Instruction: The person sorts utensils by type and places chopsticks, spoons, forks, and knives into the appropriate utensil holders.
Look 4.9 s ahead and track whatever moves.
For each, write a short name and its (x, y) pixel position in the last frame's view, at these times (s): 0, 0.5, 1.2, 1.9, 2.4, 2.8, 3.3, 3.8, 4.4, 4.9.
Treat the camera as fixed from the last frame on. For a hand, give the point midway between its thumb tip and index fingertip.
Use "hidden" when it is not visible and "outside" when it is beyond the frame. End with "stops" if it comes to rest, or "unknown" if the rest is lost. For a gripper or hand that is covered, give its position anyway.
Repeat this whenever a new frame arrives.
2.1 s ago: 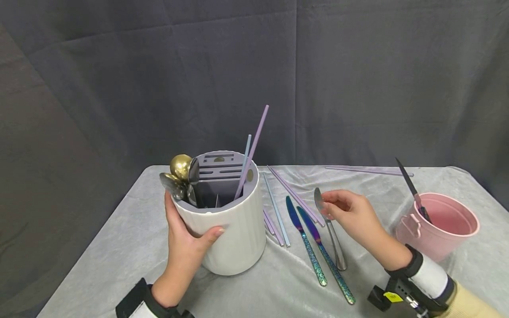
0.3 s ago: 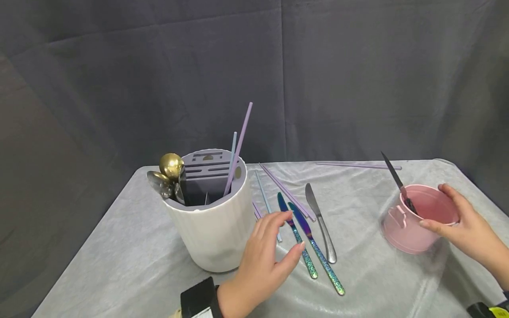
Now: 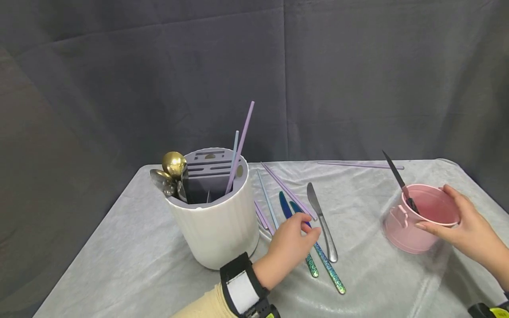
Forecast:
silver table knife: (322, 221) (322, 220) (326, 206) (330, 192) (343, 168) (381, 166) (404, 174) (403, 191) (423, 193) (424, 187)
left hand: (314, 220) (323, 232) unknown

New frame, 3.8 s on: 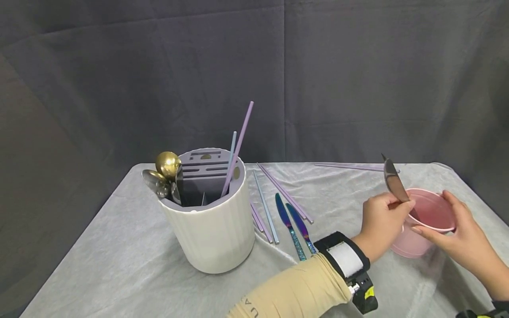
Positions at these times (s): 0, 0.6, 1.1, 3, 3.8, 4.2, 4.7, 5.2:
silver table knife: (402, 195) (421, 197) (424, 191) stops
iridescent knife: (309, 243) (309, 243) (309, 243) (308, 249) (307, 228) (321, 197) (347, 177) (379, 174)
left hand: (406, 200) (410, 199) (374, 201) (305, 236) (303, 219) (321, 197) (347, 176) (374, 172)

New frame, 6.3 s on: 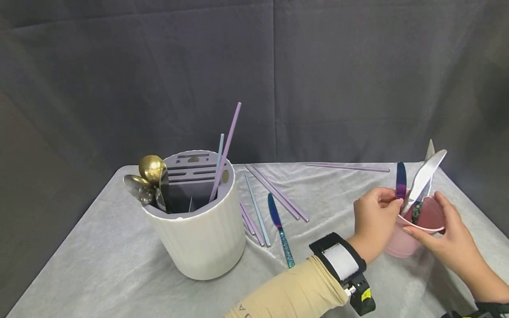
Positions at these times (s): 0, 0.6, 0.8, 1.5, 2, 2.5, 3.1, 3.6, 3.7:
left hand: (394, 195) (377, 195) (366, 200) (265, 206) (127, 189) (159, 198) (173, 196) (173, 196) unknown
right hand: (414, 207) (413, 206) (414, 205) (416, 192) (344, 196) (308, 195) (280, 191) (283, 189) unknown

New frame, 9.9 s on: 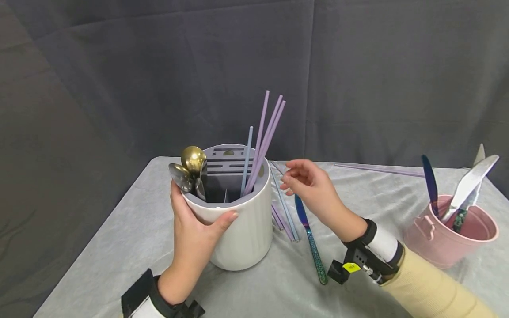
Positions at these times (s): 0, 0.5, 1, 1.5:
light blue chopstick: (285, 204) (284, 204) (285, 204) (290, 193)
right hand: (283, 173) (283, 201) (288, 202) (290, 194)

